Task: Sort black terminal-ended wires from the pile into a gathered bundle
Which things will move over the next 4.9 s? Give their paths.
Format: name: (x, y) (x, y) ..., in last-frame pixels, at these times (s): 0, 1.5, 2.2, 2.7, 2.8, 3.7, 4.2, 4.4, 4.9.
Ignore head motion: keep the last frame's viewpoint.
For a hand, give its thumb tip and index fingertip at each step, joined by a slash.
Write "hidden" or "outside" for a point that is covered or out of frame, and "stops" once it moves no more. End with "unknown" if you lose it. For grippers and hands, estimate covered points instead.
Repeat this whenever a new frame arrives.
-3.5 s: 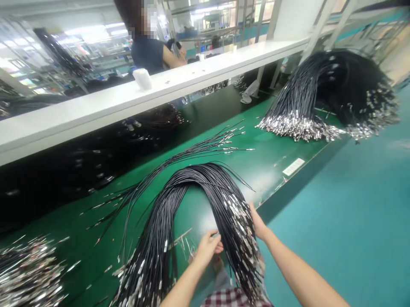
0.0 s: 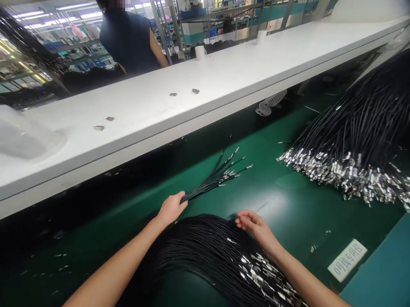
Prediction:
large pile of black terminal-ended wires: (195, 241) (195, 241) (195, 238) (195, 238) (193, 241) (172, 212) (164, 256) (159, 256) (163, 235)
thin bunch of loose black wires: (179, 201) (179, 252) (167, 195) (167, 195) (167, 195) hidden hidden hidden hidden
left hand: (185, 202)/(185, 204) outside outside unknown
right hand: (238, 216)/(237, 216) (267, 236)/(272, 228) outside/(265, 268) (275, 296)/(269, 265) (275, 275)/(266, 249) (188, 222)/(179, 208) (210, 284)/(195, 261) (171, 284)/(167, 269) (208, 240)/(211, 223)

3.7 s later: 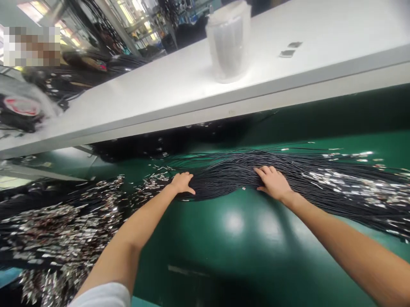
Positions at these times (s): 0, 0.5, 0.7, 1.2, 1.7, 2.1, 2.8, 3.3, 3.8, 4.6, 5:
large pile of black terminal-ended wires: (240, 171) (234, 200) (228, 197) (240, 184) (251, 185) (283, 214) outside outside outside stops
left hand: (194, 193)/(192, 179) (181, 227)/(180, 218) (179, 213)/(178, 216) (238, 205)/(245, 187) (258, 205)/(274, 194) (301, 270)/(289, 257) outside/(375, 290) (367, 272)/(374, 260) (390, 282)/(390, 273) outside outside
right hand: (259, 187)/(253, 171) (271, 245)/(261, 220) (239, 222)/(236, 210) (280, 213)/(285, 200) (336, 254)/(331, 240) (382, 281)/(385, 282) outside outside outside outside outside

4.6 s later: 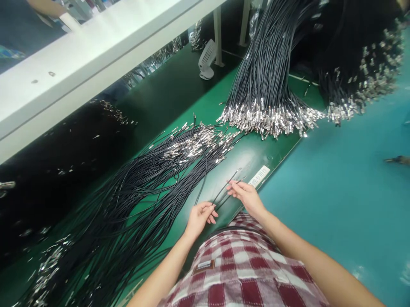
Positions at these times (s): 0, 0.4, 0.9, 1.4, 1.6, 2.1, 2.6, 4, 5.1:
gathered bundle of black wires: (219, 201) (221, 215) (224, 213) (220, 217) (220, 216) (221, 213) (225, 216) stops
left hand: (216, 206)/(216, 209) (215, 204)/(215, 207) (207, 216)/(210, 219) (200, 186)/(200, 184) (196, 181)/(197, 180) (197, 185)/(199, 185) (216, 196)/(217, 197) (207, 191)/(206, 191) (202, 171)/(200, 173)
right hand: (231, 184)/(228, 186) (234, 184)/(231, 195) (231, 184)/(226, 187) (230, 185)/(228, 190) (230, 185)/(228, 190) (230, 184)/(226, 188) (237, 184)/(234, 193) (241, 184)/(238, 193) (241, 181)/(237, 191)

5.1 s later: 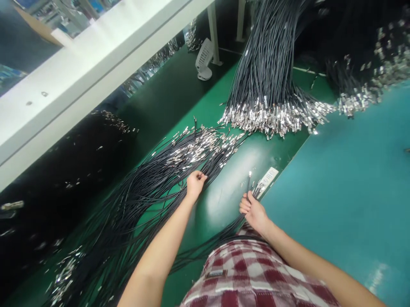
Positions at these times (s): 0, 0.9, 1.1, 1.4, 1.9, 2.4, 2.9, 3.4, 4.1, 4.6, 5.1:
gathered bundle of black wires: (234, 225) (238, 232) (238, 227) (236, 219) (235, 219) (239, 225) (240, 226) (240, 228) (240, 226) (241, 221) (241, 225)
left hand: (207, 177)/(205, 179) (247, 204)/(242, 197) (250, 213)/(246, 209) (204, 184)/(203, 180) (203, 187)/(203, 186) (229, 221)/(224, 220) (230, 222)/(224, 221) (216, 207)/(210, 210) (236, 227)/(233, 230) (214, 190)/(215, 192) (216, 201)/(215, 202)
right hand: (248, 187)/(245, 197) (244, 196)/(235, 198) (246, 199)/(240, 204) (249, 188)/(248, 197) (245, 187)/(242, 192) (242, 193)/(237, 190) (238, 198)/(238, 191) (237, 201)/(238, 190) (247, 195)/(242, 198) (253, 191)/(249, 200) (253, 192)/(249, 199)

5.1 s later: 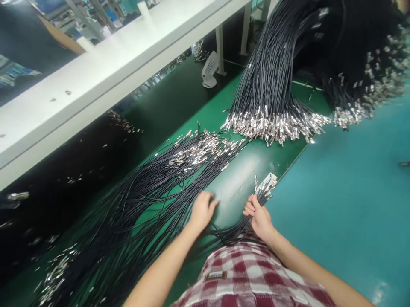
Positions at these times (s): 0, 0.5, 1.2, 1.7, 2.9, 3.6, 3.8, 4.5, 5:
gathered bundle of black wires: (240, 226) (239, 224) (241, 224) (244, 223) (237, 221) (241, 220) stops
left hand: (216, 202)/(215, 203) (198, 185)/(197, 187) (214, 232)/(217, 233) (238, 219)/(237, 220) (204, 186)/(205, 186) (205, 188)/(204, 185) (198, 184)/(198, 185) (192, 181)/(187, 185) (194, 182)/(192, 183)
right hand: (253, 194)/(249, 201) (252, 192)/(248, 199) (252, 190)/(245, 189) (249, 191)/(243, 190) (246, 188)/(240, 189) (252, 190)/(250, 202) (251, 188)/(249, 200) (251, 188)/(249, 198) (252, 188)/(247, 196)

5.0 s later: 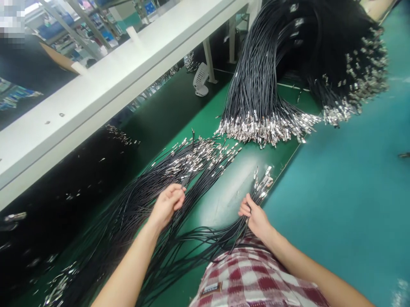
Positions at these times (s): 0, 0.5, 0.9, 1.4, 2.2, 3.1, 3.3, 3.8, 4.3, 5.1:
left hand: (187, 192)/(187, 192) (218, 247)/(221, 247) (229, 232)/(232, 242) (231, 216)/(233, 219) (202, 192)/(202, 189) (221, 222)/(220, 222) (229, 226)/(229, 229) (209, 191)/(207, 189) (202, 191)/(202, 194) (203, 192)/(204, 191)
right hand: (246, 193)/(243, 202) (246, 194)/(239, 192) (242, 196)/(240, 195) (239, 196)/(235, 194) (251, 196)/(252, 210) (246, 194)/(240, 193) (247, 194)/(245, 201) (249, 194)/(248, 203) (246, 194)/(242, 195) unknown

